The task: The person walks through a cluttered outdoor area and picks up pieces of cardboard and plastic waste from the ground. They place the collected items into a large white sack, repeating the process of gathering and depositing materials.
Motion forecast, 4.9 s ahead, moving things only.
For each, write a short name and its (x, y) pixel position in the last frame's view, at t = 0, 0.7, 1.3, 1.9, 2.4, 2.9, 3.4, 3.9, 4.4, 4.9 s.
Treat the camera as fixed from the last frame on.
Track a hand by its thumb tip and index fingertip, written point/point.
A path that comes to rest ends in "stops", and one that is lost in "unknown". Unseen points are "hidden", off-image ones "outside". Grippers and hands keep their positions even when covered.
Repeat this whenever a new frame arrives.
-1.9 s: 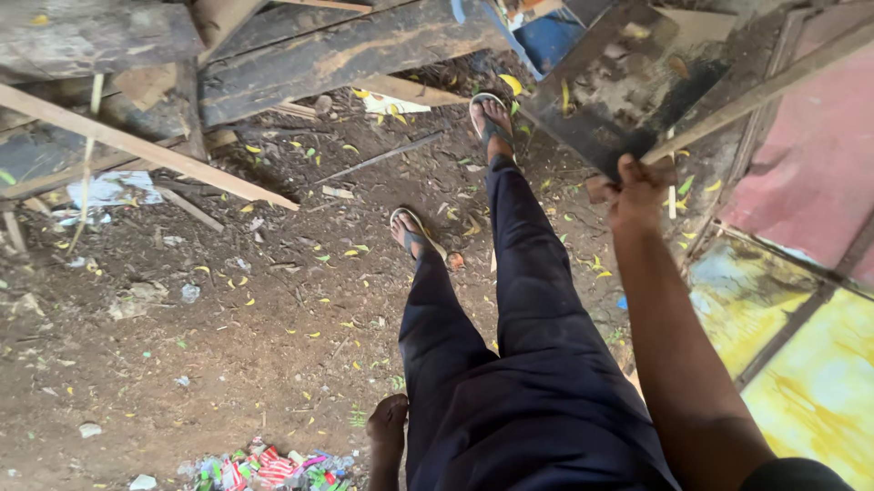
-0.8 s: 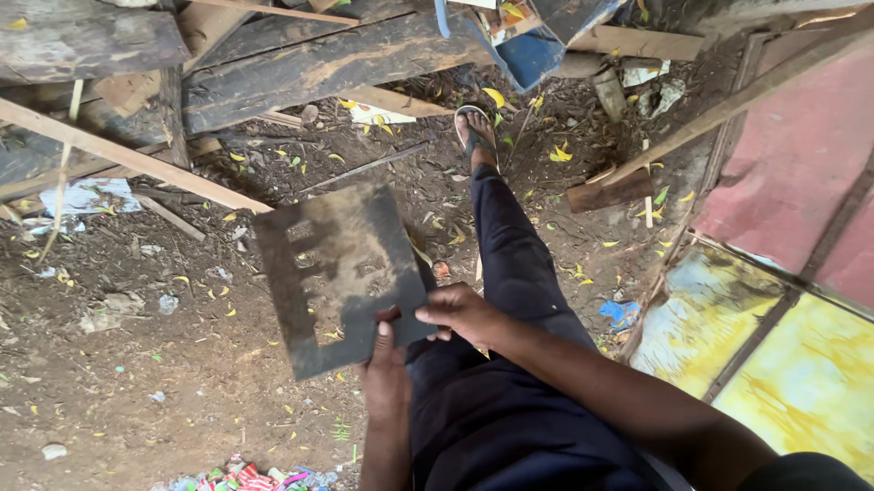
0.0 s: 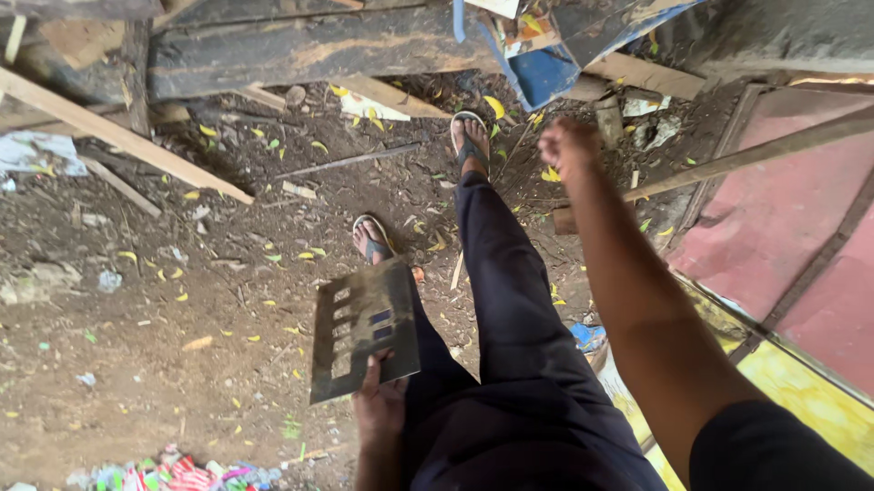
slotted rectangular panel, dark on one side and cream on the other: (365, 330) (374, 327) (365, 323) (326, 297) (227, 297) (208, 301) (150, 314) (341, 457) (381, 481) (362, 477)
slotted rectangular panel, dark on one side and cream on the other: (601, 25) (599, 16) (610, 75) (646, 106) (312, 170) (57, 383) (432, 286) (623, 315) (441, 268) (257, 303)
left hand: (369, 361)/(381, 352) (384, 360)/(391, 353) (377, 357)/(380, 349) (354, 327)/(352, 322) (284, 359)/(283, 346) (254, 351)/(265, 343) (218, 344)/(230, 340) (352, 450)/(354, 455) (389, 486)/(392, 482) unknown
right hand: (555, 119)/(549, 120) (586, 43)/(575, 53) (609, 131)/(600, 140) (614, 172)/(608, 173) (439, 141)/(430, 142) (317, 276)/(324, 268) (590, 210)/(589, 218) (608, 256)/(607, 232) (454, 238)/(478, 221) (264, 259)/(302, 237)

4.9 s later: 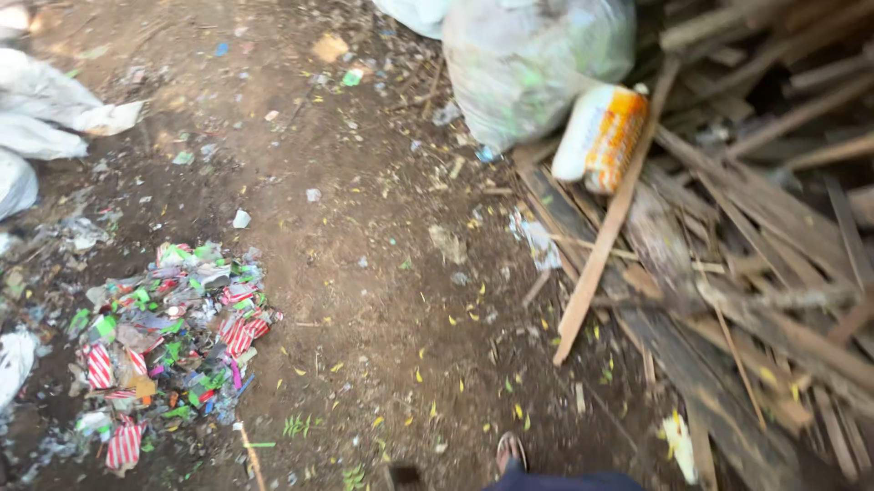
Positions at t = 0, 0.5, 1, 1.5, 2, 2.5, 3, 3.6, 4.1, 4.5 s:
slotted rectangular panel, dark on one side and cream on the other: outside outside outside (380, 448) (306, 384) (324, 368) (247, 324) (210, 323) (195, 329) (194, 348)
slotted rectangular panel, dark on one side and cream on the other: (689, 431) (614, 351) (548, 282) (490, 250) (442, 219) (408, 181) (348, 176) (291, 174) (257, 178) (269, 216)
right hand: (671, 422)/(691, 444) (600, 354)/(619, 355) (518, 267)/(537, 264) (463, 252)/(476, 252) (407, 211)/(423, 208) (365, 168)/(382, 162) (299, 156)/(309, 153) (248, 154)/(257, 152) (204, 166)/(213, 163) (225, 221)/(228, 211)

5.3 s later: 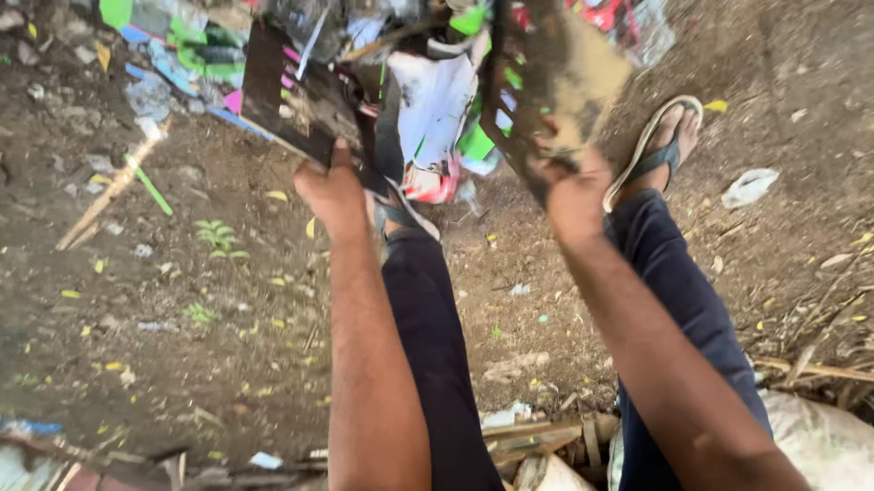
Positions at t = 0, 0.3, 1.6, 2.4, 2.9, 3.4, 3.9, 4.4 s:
slotted rectangular panel, dark on one side and cream on the other: (549, 93) (602, 35) hidden (633, 10) (633, 10) (651, 41) (680, 20) (646, 47)
bunch of cardboard and plastic scraps: (434, 102) (464, 110) (464, 110) (464, 110) (464, 110) (464, 110) (464, 110) (450, 117)
right hand: (546, 155)/(557, 123) (549, 98)/(595, 39) unknown

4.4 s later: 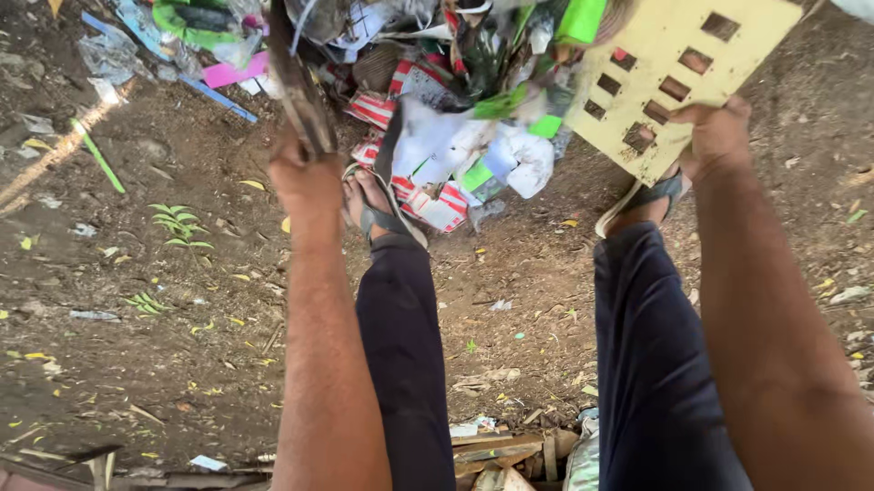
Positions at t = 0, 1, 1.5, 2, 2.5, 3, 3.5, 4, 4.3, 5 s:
slotted rectangular panel, dark on one side and cream on the other: (300, 85) (458, 124) (689, 330) hidden hidden hidden hidden hidden outside outside
slotted rectangular panel, dark on one side and cream on the other: (676, 75) (578, 134) outside hidden hidden hidden hidden outside outside outside
bunch of cardboard and plastic scraps: (457, 123) (509, 116) (649, 228) hidden hidden hidden hidden outside outside outside
left hand: (333, 140)/(305, 94) (483, 210)/(453, 144) (683, 461)/(693, 372) unknown
right hand: (670, 101)/(675, 58) (561, 171)/(562, 122) (726, 309)/(743, 242) outside unknown

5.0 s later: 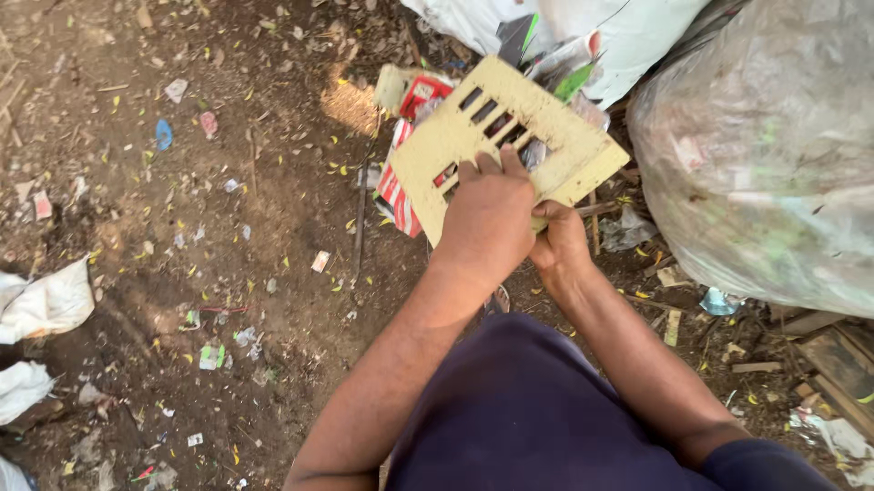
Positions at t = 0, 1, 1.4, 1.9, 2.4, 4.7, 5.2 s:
slotted rectangular panel, dark on one side and cream on the other: (494, 150) outside outside outside outside outside outside
slotted rectangular panel, dark on one side and cream on the other: (584, 166) outside outside outside outside hidden outside
bunch of cardboard and plastic scraps: (478, 109) outside outside outside stops
large white woven sack: (574, 34) (574, 34) (574, 34) (574, 34) (574, 34) outside outside
left hand: (511, 217)/(500, 154) outside outside outside outside outside outside
right hand: (535, 212)/(525, 175) outside outside outside outside unknown

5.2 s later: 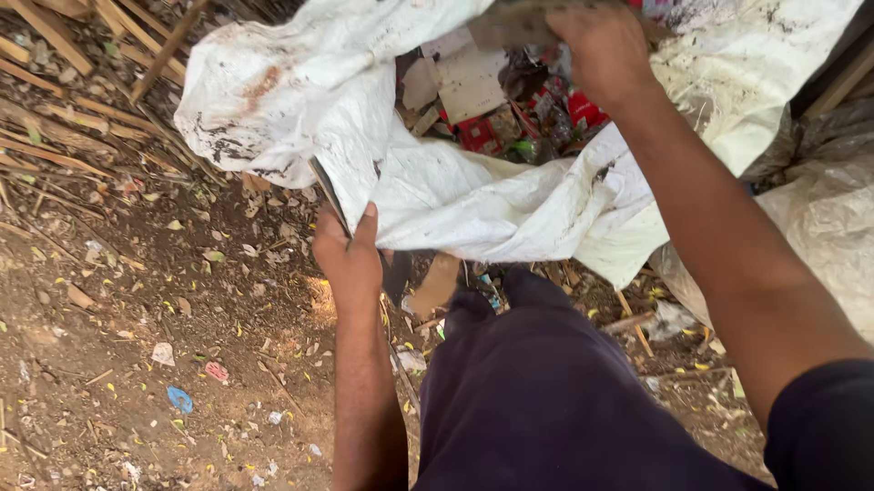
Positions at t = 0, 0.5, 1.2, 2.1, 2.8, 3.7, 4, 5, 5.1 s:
slotted rectangular panel, dark on one side and cream on the other: (358, 229) (376, 231) (431, 237) (438, 246) (388, 274) (360, 295) (367, 318) (498, 349) (531, 360)
slotted rectangular panel, dark on one side and cream on the other: (546, 23) (669, 65) (834, 121) (845, 121) (752, 211) (760, 172) (686, 330) outside outside
large white woven sack: (505, 130) (499, 141) (533, 157) (556, 153) (534, 181) stops
left hand: (368, 208)/(362, 202) (387, 211)/(380, 204) (450, 228)/(433, 230) (458, 234)/(440, 233) (397, 265)/(387, 265) (368, 286)/(358, 280) (378, 308)/(363, 299) (502, 368)/(490, 356) (528, 377)/(515, 364)
right hand: (577, 44)/(559, 23) (591, 29)/(578, 21) (838, 156)/(832, 140) (859, 113)/(862, 105) (747, 230)/(720, 210) (784, 176)/(780, 166) (690, 353)/(688, 336) outside outside

